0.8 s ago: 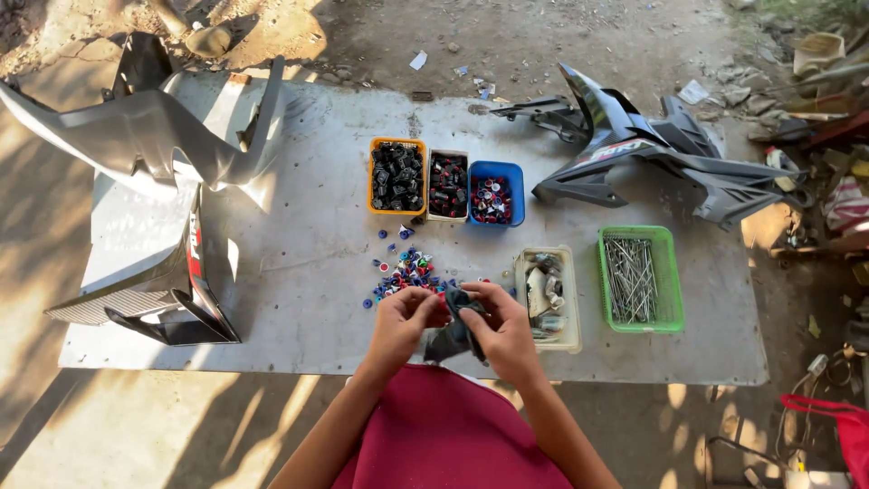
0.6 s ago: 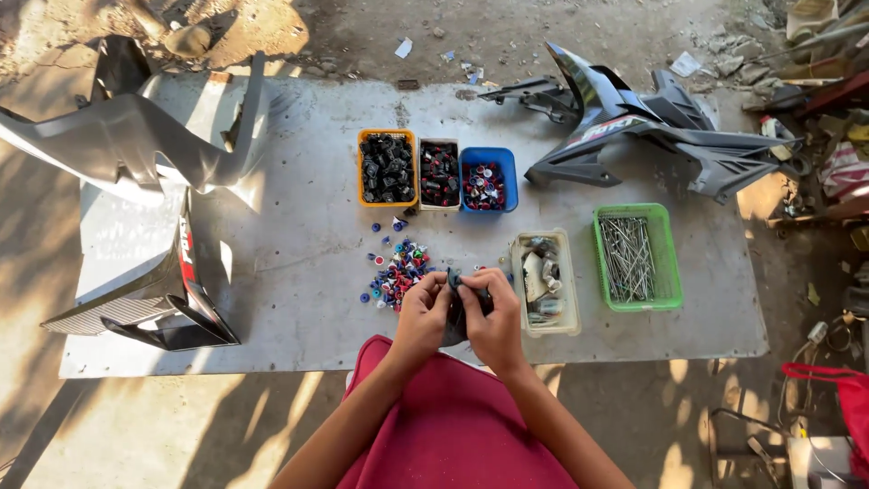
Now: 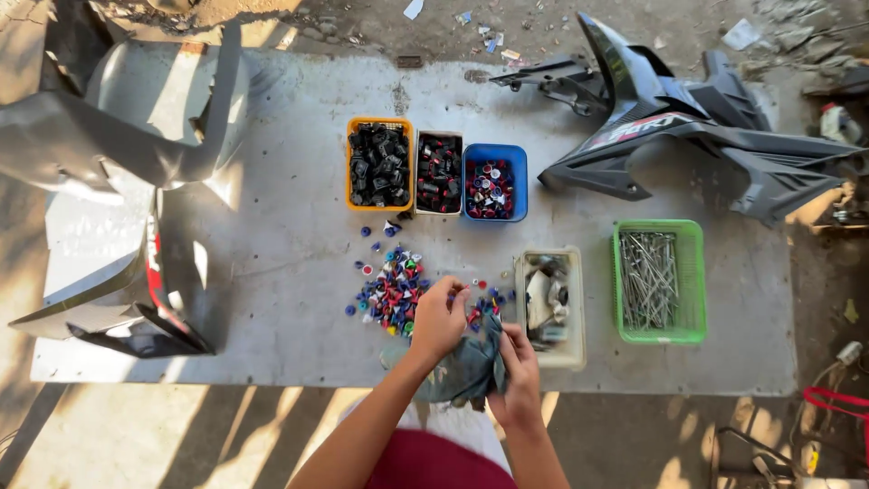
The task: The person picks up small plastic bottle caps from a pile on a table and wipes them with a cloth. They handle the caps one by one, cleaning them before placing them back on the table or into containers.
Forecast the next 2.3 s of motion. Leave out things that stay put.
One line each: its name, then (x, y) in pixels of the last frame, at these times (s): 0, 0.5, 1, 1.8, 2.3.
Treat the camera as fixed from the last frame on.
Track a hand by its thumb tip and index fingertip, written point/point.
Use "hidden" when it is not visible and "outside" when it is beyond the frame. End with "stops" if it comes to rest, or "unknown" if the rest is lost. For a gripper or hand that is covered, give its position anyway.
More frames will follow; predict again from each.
grey-green cloth: (462, 367) (462, 308) (442, 299) (454, 386) (447, 420)
small black plastic cap: (454, 293) (438, 219) hidden hidden hidden
small black plastic cap: (405, 216) (405, 216) (403, 220) (437, 348) (427, 380)
left hand: (466, 295)/(465, 295) (447, 213)/(437, 217) (410, 227)/(399, 218) (452, 363)/(449, 341) (438, 387)/(434, 371)
right hand: (502, 338)/(495, 331) (489, 300)/(485, 296) (469, 300)/(464, 296) (471, 354)/(459, 343) (475, 383)/(467, 373)

